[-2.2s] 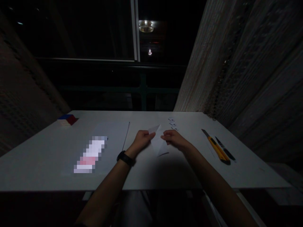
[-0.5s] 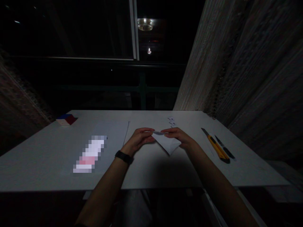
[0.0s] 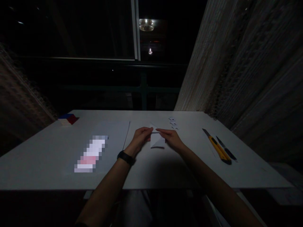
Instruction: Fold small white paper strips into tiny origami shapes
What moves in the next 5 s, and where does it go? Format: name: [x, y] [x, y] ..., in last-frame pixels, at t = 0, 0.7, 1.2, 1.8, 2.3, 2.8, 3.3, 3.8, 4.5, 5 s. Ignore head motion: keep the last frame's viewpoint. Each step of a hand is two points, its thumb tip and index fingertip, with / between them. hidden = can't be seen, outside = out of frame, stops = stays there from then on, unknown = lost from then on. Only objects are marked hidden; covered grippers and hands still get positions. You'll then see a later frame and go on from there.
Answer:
left hand: [153, 128]/[152, 131] [153, 129]/[149, 125] [153, 129]/[152, 136] [155, 131]/[155, 136] [155, 130]/[152, 124] [157, 132]/[157, 132] [158, 133]/[156, 136] [159, 135]/[157, 136] [159, 137]/[158, 133] [159, 135]/[158, 132]
right hand: [160, 134]/[156, 130] [160, 131]/[160, 125] [159, 134]/[156, 127] [158, 135]/[156, 125] [158, 134]/[157, 125] [158, 134]/[161, 126] [162, 131]/[162, 121] [162, 135]/[162, 128] [162, 133]/[164, 132] [162, 132]/[163, 132]

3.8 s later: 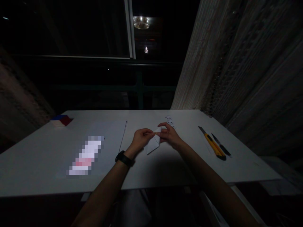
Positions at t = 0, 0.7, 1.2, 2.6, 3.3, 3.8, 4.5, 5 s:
left hand: [156, 134]/[154, 135] [156, 136]/[155, 132] [156, 134]/[155, 131] [150, 130]/[150, 127] [152, 131]/[152, 129] [153, 132]/[155, 130] stops
right hand: [158, 134]/[159, 127] [159, 132]/[161, 131] [159, 131]/[159, 130] [153, 134]/[152, 135] [154, 133]/[154, 135] [157, 130]/[157, 131] [160, 128]/[159, 131] [160, 127]/[161, 129]

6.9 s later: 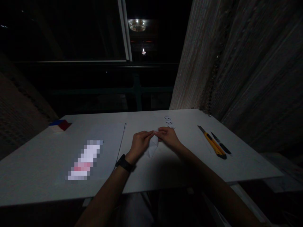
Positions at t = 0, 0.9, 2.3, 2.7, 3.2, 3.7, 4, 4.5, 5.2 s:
left hand: [153, 135]/[155, 133] [154, 138]/[157, 133] [155, 139]/[158, 134] [156, 139]/[158, 135] [157, 138]/[156, 138] [157, 139]/[155, 140] [158, 139]/[156, 140] [155, 137]/[153, 138] [154, 136]/[152, 137]
right hand: [154, 133]/[156, 133] [157, 131]/[158, 131] [159, 130]/[161, 130] [160, 131]/[162, 131] [158, 131]/[161, 132] [157, 134]/[159, 132] [158, 131]/[160, 133] [155, 134]/[158, 137] [154, 136]/[159, 140]

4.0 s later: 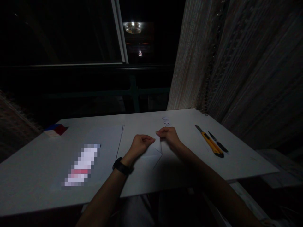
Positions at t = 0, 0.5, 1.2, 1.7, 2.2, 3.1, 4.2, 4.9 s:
folded white origami paper: [154, 151] [153, 150] [152, 148] [151, 148] [150, 152] [146, 151] [146, 149] [144, 146]
left hand: [156, 140]/[154, 142] [153, 139]/[151, 140] [152, 137]/[150, 138] [152, 137]/[149, 139] [150, 135]/[149, 139] [146, 133]/[144, 137] [151, 136]/[148, 134] [146, 134]/[144, 133]
right hand: [155, 132]/[158, 134] [153, 135]/[156, 138] [152, 137]/[157, 141] [152, 137]/[156, 142] [148, 144]/[154, 148] [147, 144]/[152, 147] [150, 141]/[151, 142] [151, 142]/[152, 145]

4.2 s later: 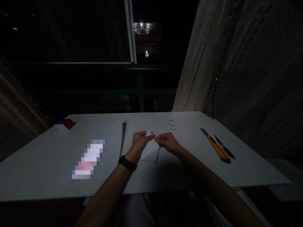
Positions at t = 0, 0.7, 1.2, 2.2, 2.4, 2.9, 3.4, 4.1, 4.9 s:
folded white origami paper: [151, 148] [149, 146] [149, 148] [150, 151] [149, 154] [151, 155] [151, 156] [152, 145] [156, 140]
left hand: [156, 136]/[153, 134] [151, 133]/[149, 133] [154, 132]/[153, 137] [157, 136]/[157, 138] [157, 138]/[158, 142] [160, 149]/[158, 146] [161, 150]/[152, 150] [154, 132]/[154, 139] [152, 137]/[154, 134]
right hand: [156, 141]/[156, 142] [156, 142]/[157, 145] [155, 144]/[158, 146] [155, 144]/[157, 143] [155, 144]/[157, 143] [156, 144]/[160, 143] [157, 141]/[161, 141] [157, 138]/[158, 131] [162, 137]/[159, 134]

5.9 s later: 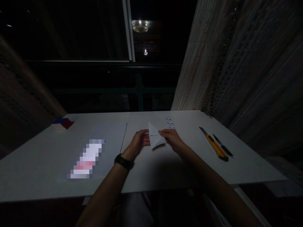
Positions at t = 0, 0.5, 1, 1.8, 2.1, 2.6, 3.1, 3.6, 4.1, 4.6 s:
left hand: [149, 132]/[153, 131] [153, 135]/[153, 132] [153, 136]/[152, 136] [155, 139]/[156, 134] [151, 132]/[152, 131] [151, 132]/[148, 129] [152, 133]/[151, 130] [153, 135]/[154, 133] stops
right hand: [159, 133]/[159, 135] [158, 132]/[156, 132] [156, 137]/[156, 127] [163, 134]/[159, 130] [158, 134]/[158, 126] [158, 131]/[159, 133] [159, 132]/[159, 134] [159, 132]/[159, 133] [159, 134]/[158, 129] [157, 137]/[156, 131]

